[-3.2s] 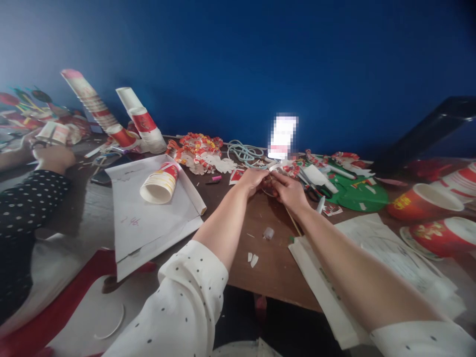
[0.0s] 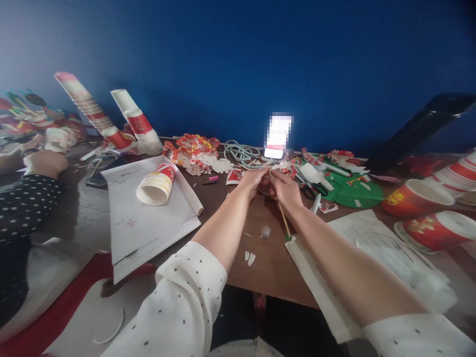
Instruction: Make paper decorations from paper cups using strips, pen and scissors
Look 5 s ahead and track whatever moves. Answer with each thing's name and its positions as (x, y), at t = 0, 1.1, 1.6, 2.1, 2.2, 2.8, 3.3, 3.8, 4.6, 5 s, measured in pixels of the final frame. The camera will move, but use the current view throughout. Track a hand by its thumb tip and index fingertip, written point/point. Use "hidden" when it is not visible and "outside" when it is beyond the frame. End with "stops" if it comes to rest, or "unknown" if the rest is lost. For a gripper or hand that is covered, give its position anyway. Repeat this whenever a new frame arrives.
right hand: (268, 177)/(267, 169) (269, 179)/(266, 171) (267, 179)/(264, 174) (269, 180)/(265, 173) (269, 180)/(264, 173) (267, 179)/(265, 174) (266, 179)/(264, 175) (268, 179)/(268, 172) (268, 180)/(268, 182) (262, 181)/(264, 177)

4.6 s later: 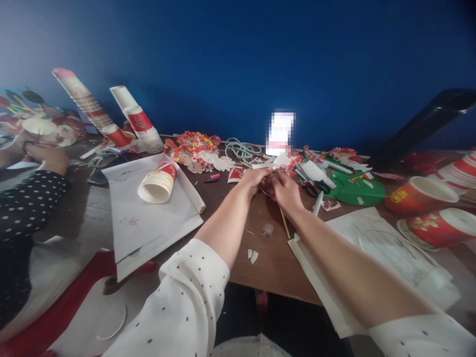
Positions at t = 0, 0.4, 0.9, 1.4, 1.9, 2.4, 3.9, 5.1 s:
right hand: (270, 178)/(270, 180) (265, 179)/(266, 175) (265, 181)/(265, 173) (275, 180)/(277, 169) (270, 179)/(268, 176) (272, 178)/(270, 169) stops

